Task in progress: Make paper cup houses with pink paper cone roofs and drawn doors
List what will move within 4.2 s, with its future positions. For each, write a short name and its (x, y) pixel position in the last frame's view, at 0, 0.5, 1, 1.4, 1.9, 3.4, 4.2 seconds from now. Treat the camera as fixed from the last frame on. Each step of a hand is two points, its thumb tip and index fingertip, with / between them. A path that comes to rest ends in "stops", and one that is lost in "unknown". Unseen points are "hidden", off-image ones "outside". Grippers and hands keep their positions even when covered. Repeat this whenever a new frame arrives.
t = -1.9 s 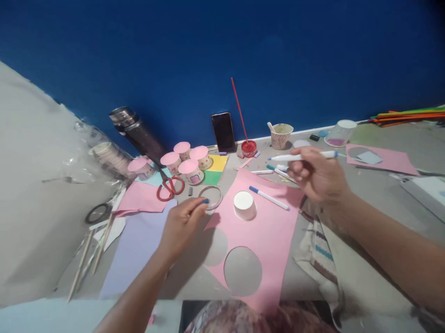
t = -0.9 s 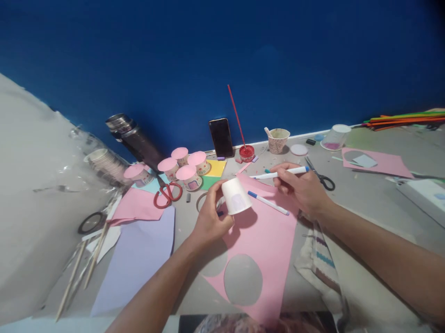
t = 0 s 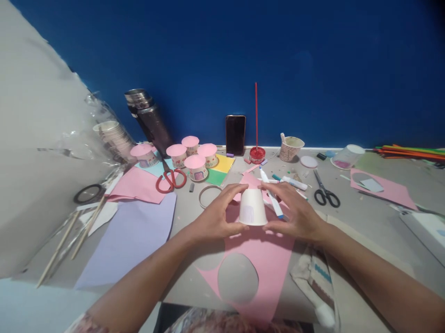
white marker with a blue end: (271, 193) (300, 193) (295, 206) (291, 206) (291, 206) (289, 209) (290, 211)
left hand: (243, 226)/(251, 187) (237, 219)/(245, 185) (242, 221)/(247, 188) stops
right hand: (260, 231)/(258, 185) (294, 192)/(282, 192) (281, 205)/(277, 202) (277, 206)/(273, 205) (278, 206)/(273, 204) (277, 210)/(274, 209) (277, 211)/(274, 211)

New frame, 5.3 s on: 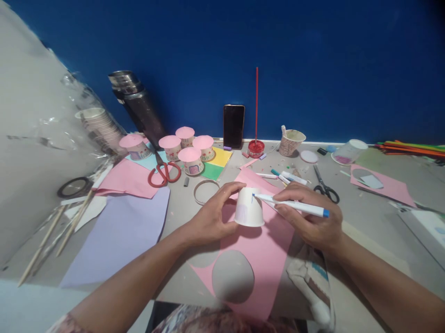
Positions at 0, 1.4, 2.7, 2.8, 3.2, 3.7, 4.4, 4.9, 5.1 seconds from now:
white marker with a blue end: (291, 204) (296, 203) (298, 201) stops
right hand: (278, 204)/(273, 204) (281, 203)/(279, 200) (284, 200)/(280, 199) stops

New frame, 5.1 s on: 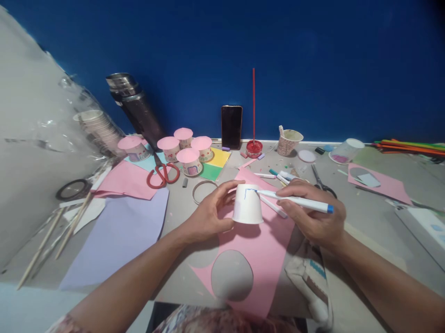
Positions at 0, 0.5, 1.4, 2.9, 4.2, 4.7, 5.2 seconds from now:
white marker with a blue end: (295, 200) (295, 204) (288, 211) (293, 207) stops
right hand: (281, 199)/(278, 199) (281, 203)/(278, 202) (275, 210)/(268, 209) (280, 205)/(274, 209) (280, 205)/(277, 207) (281, 202)/(279, 207) (279, 205)/(274, 206)

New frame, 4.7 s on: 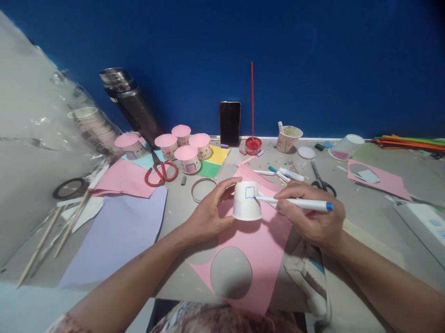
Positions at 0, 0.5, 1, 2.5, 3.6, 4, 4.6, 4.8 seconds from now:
white marker with a blue end: (293, 202) (291, 204) (290, 204) (292, 206) (290, 178) (271, 179) (267, 184) (267, 183)
left hand: (239, 216)/(244, 182) (241, 216)/(247, 183) (241, 217)/(248, 184) (241, 218)/(247, 185) (238, 217)/(238, 183) (243, 220)/(236, 182) (245, 224)/(235, 176) (241, 214)/(232, 177)
right hand: (280, 199)/(278, 204) (277, 202)/(273, 203) (277, 201)/(271, 206) (280, 203)/(274, 210) (279, 182)/(274, 173) (257, 220)/(258, 171) (259, 219)/(256, 177) (259, 218)/(256, 176)

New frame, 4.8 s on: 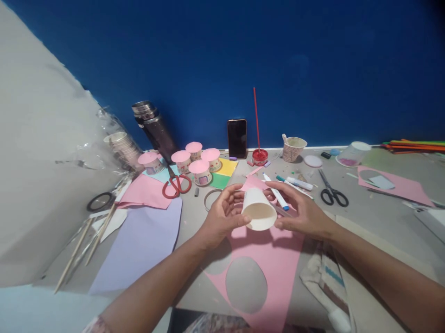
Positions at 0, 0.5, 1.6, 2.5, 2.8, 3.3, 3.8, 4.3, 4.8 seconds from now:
white paper cup with a lilac door: (258, 209) (272, 189) (250, 200) (251, 203) stops
white marker with a blue end: (276, 191) (298, 182) (297, 206) (292, 212) (291, 215) (294, 213) (292, 211) (296, 210) (299, 209)
left hand: (253, 220)/(242, 186) (240, 208)/(244, 188) (245, 214)/(246, 185) (246, 218)/(248, 189) (247, 219)/(247, 188) (249, 218)/(247, 188) (246, 219)/(249, 188) (248, 218)/(248, 187) (251, 218)/(247, 186)
right hand: (270, 225)/(265, 184) (290, 188)/(276, 191) (285, 206)/(283, 206) (283, 212)/(278, 212) (283, 215)/(280, 217) (284, 214)/(281, 214) (283, 213)/(279, 214) (286, 211)/(282, 211) (288, 210)/(284, 210)

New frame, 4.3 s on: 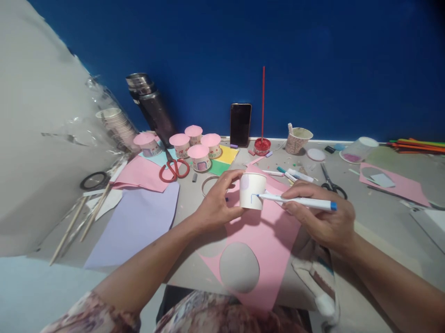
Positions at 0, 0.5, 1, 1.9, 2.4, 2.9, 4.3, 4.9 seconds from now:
white marker with a blue end: (298, 201) (300, 200) (300, 204) (292, 210) (302, 207) (298, 205) (303, 202) (301, 205)
right hand: (286, 201)/(282, 201) (289, 201)/(285, 200) (290, 204)/(285, 204) (282, 209)/(276, 211) (288, 204)/(287, 206) (287, 204)/(284, 206) (291, 200)/(288, 203) (291, 203)/(286, 208)

